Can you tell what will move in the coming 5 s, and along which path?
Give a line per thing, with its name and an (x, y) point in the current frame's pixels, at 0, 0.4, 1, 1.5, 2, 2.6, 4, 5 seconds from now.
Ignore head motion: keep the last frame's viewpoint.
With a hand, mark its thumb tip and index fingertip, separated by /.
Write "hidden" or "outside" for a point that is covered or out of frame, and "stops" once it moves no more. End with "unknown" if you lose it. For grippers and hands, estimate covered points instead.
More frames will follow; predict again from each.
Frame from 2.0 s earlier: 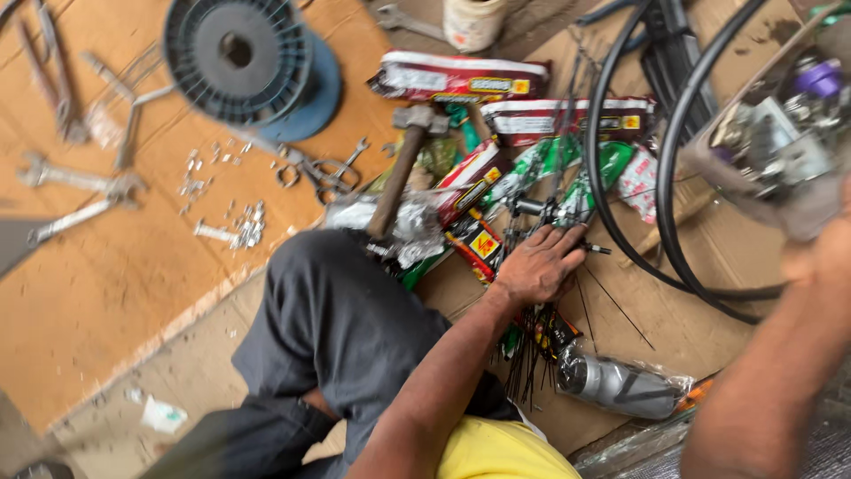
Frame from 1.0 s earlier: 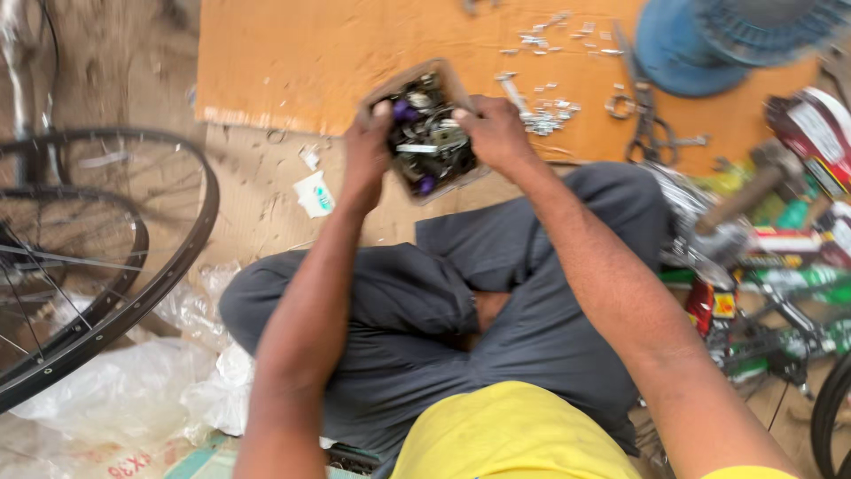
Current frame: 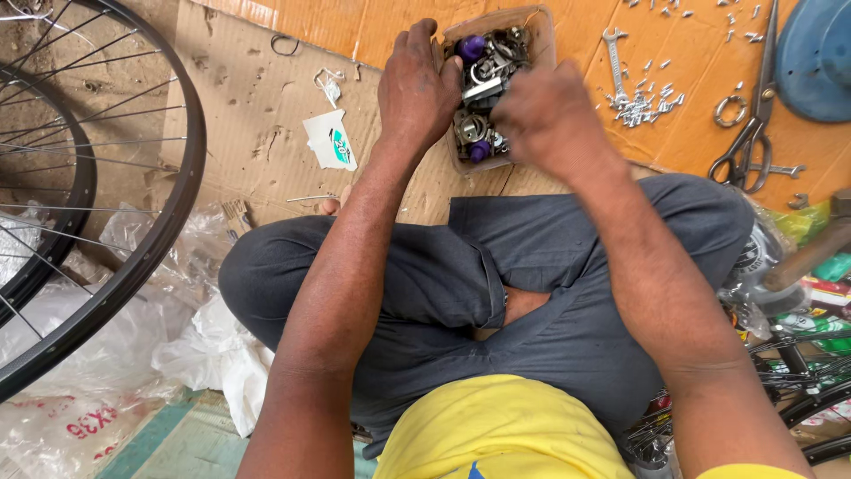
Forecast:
clear plastic tub of small metal parts: (496, 85) (507, 91) (510, 92) (503, 86) (504, 94) (514, 91) (526, 89) (526, 89)
left hand: (455, 61)/(430, 25) (464, 46)/(445, 31) (481, 49)/(468, 44) (487, 68)/(482, 63) (481, 58)/(477, 56) (486, 59)/(480, 56) (485, 28)/(477, 52) (499, 47)/(485, 63)
right hand: (512, 119)/(510, 116) (506, 138)/(507, 141) (504, 127)/(504, 136) (533, 109)/(538, 101) (498, 138)/(492, 135) (507, 127)/(506, 133) (550, 127)/(534, 124) (535, 124)/(511, 108)

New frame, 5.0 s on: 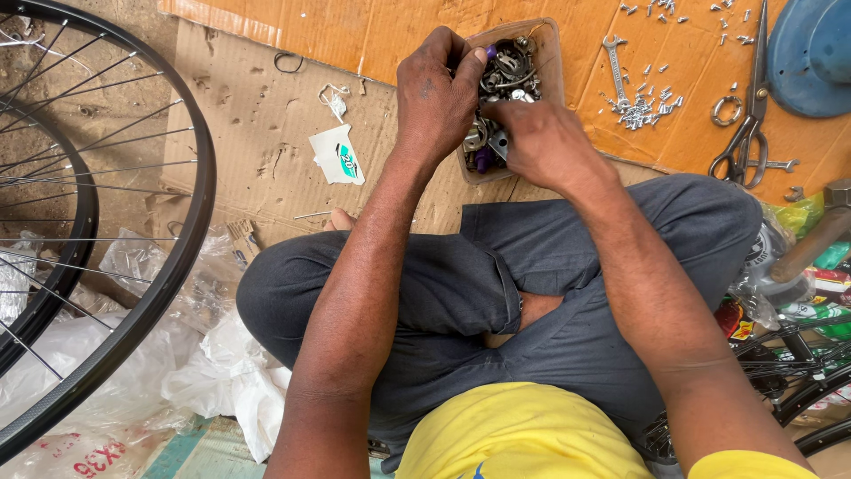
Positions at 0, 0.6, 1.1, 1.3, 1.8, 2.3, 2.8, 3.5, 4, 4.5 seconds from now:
clear plastic tub of small metal parts: (508, 93) (514, 101) (512, 102) (515, 93) (528, 94) (537, 107) (508, 97) (515, 104) (545, 112) (545, 112)
left hand: (480, 49)/(465, 66) (471, 48)/(458, 66) (466, 43)/(455, 62) (467, 30)/(454, 48) (510, 17)/(494, 34) (543, 76)/(534, 70) (497, 113)/(489, 108) (522, 63)/(517, 68) (547, 79)/(539, 89) (550, 84)/(560, 78)
right hand: (515, 127)/(491, 110) (501, 155)/(478, 136) (544, 109)/(531, 103) (607, 49)/(606, 38) (543, 130)/(528, 125) (693, 156)/(690, 149) (628, 123)/(624, 114) (537, 95)/(537, 81) (560, 86)/(561, 81) (715, 44)/(732, 36)

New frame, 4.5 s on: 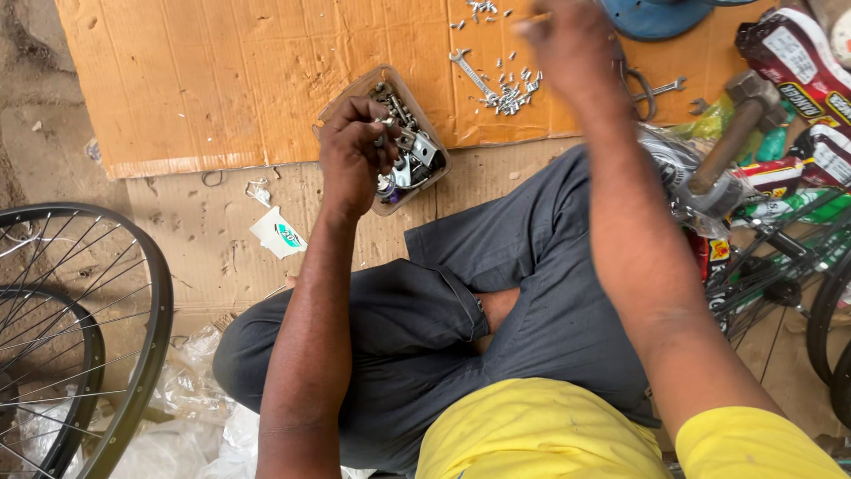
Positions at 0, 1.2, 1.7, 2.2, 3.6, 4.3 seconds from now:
clear plastic tub of small metal parts: (392, 140) (392, 140) (392, 140) (392, 140) (439, 78) (712, 340)
large black-handled scissors: (630, 77) (422, 109) (398, 96) (429, 130) (525, 50) (738, 340)
left hand: (375, 125)/(380, 117) (436, 148)/(432, 153) (414, 139)/(409, 140) (435, 181)/(428, 169) (406, 127)/(389, 140) (658, 344)/(645, 327)
right hand: (512, 33)/(527, 21) (421, 108)/(421, 90) (453, 135)/(469, 123) (444, 136)/(415, 148) (495, 105)/(515, 105) (713, 367)/(721, 363)

